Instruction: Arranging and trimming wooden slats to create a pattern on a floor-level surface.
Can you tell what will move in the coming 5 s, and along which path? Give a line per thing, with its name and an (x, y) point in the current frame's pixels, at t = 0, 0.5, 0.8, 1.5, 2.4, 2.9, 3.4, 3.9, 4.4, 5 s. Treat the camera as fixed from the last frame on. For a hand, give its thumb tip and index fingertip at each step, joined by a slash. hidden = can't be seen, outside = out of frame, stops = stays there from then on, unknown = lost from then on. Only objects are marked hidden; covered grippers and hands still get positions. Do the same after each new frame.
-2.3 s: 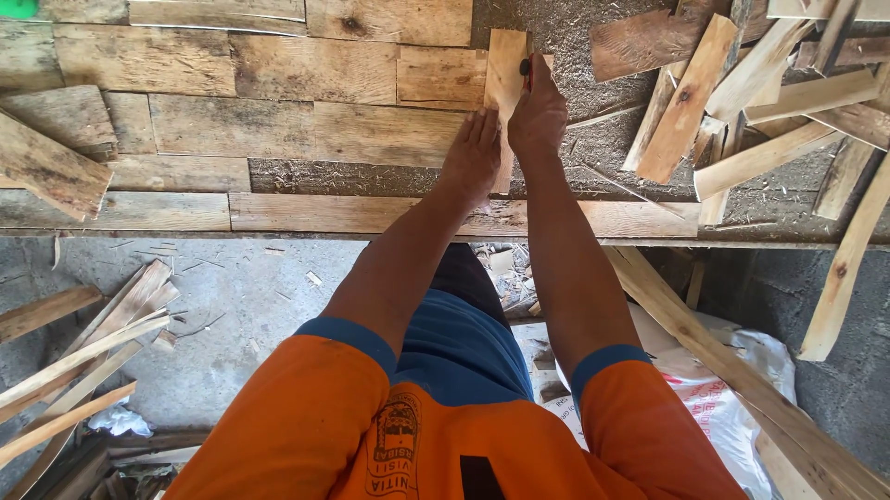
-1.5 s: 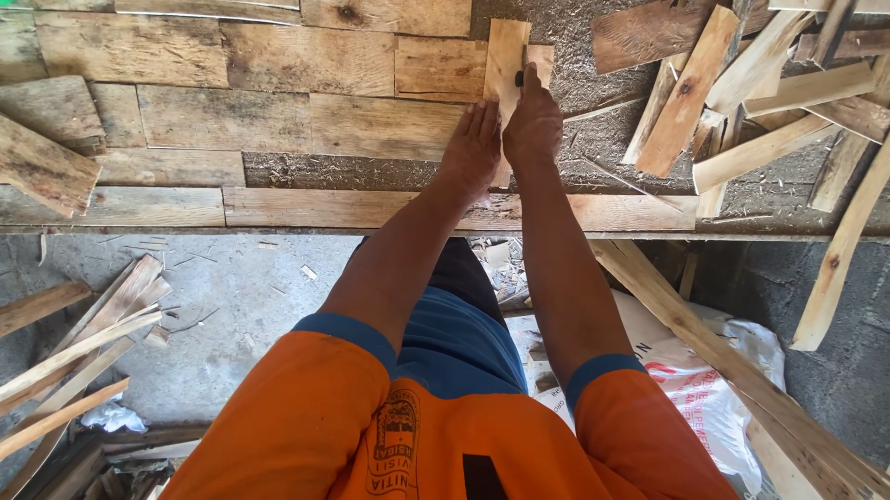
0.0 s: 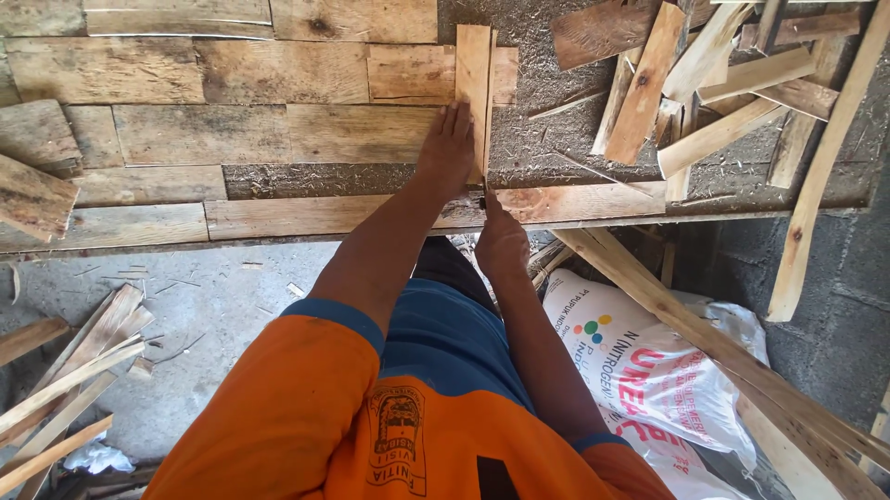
red utility knife: (485, 197) (542, 160) (514, 135) (555, 150) (548, 91) stops
short light wooden slat: (473, 94) (476, 95) (475, 100) (487, 91) (492, 108) stops
thin wood offcut strip: (491, 104) (491, 104) (500, 99) (573, 86) (473, 131) (475, 136) (484, 134) (492, 152) (594, 214) (602, 270)
thin wood splinter: (604, 174) (604, 174) (604, 174) (604, 174) (604, 174) (604, 174) (581, 165) (576, 155) hidden hidden
left hand: (464, 191)/(468, 116) (462, 194)/(471, 114) (461, 198)/(472, 117) (507, 162)/(494, 120) (473, 145)/(479, 151) (473, 155)/(477, 160) (481, 155)/(481, 168) (494, 159)/(495, 160) (575, 212)/(574, 213) (457, 161)/(454, 156)
right hand: (491, 229)/(491, 189) (538, 188)/(557, 155) (504, 157)/(529, 136) (557, 157)/(562, 153) (554, 117)/(581, 78) (593, 143)/(588, 132) (603, 156)/(587, 151) (588, 162)/(579, 154) (634, 173)/(650, 163) (627, 256)/(624, 261)

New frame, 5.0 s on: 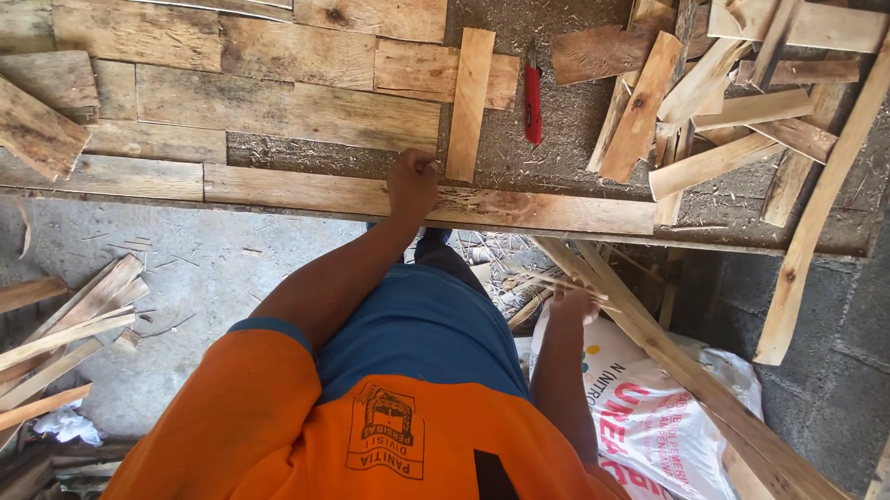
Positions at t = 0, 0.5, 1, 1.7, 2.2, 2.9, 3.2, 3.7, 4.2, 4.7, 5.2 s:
short light wooden slat: (469, 106) (469, 106) (450, 113) (391, 106) (306, 147) (272, 156) (276, 157) (283, 159) stops
left hand: (431, 164)/(429, 159) (341, 202)/(340, 196) (287, 219)/(268, 203) (235, 190)/(184, 167) (218, 176)/(192, 150) (219, 172)/(198, 143) (223, 173)/(203, 143) (217, 166)/(203, 142) (214, 166)/(197, 141) (245, 174)/(165, 141) (302, 162)/(219, 140)
right hand: (596, 278)/(594, 283) (522, 223)/(543, 212) (439, 175)/(470, 153) (427, 149)/(430, 141) (355, 150)/(353, 142) (331, 150)/(332, 145) (335, 158)/(347, 141) (353, 161)/(360, 157) (351, 160)/(360, 155) (394, 160)/(401, 154) (579, 159)/(629, 136)

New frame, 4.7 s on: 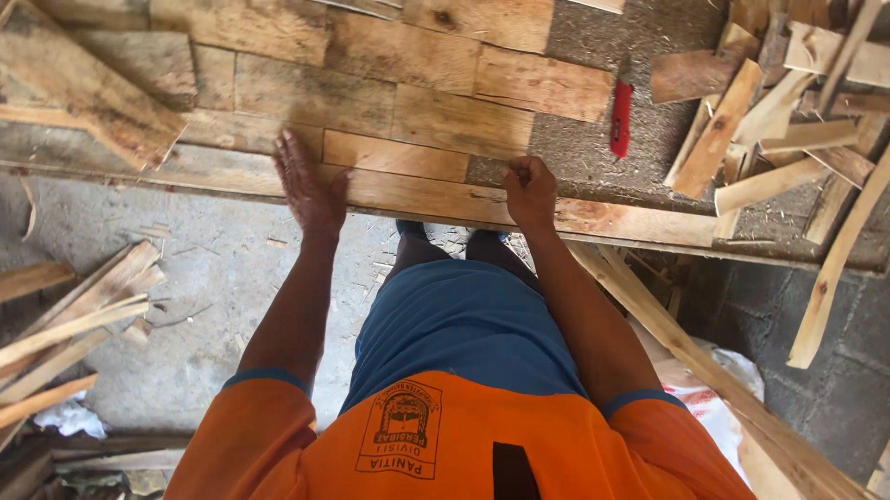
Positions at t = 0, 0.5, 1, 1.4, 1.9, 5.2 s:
reddish-brown wooden slat: (695, 75) (695, 75) (689, 96) (701, 97) (830, 51) hidden
narrow pale wooden slat: (808, 136) (808, 136) (808, 136) (808, 136) (793, 155) hidden
left hand: (354, 173)/(288, 135) (428, 166)/(360, 140) (643, 106)/(623, 92) (657, 98)/(646, 94) (760, 60)/(754, 58) (618, 133)/(598, 125)
right hand: (507, 170)/(512, 165) (670, 181)/(722, 164) (684, 181)/(733, 150) (708, 179)/(728, 163) (709, 184)/(728, 170) unknown

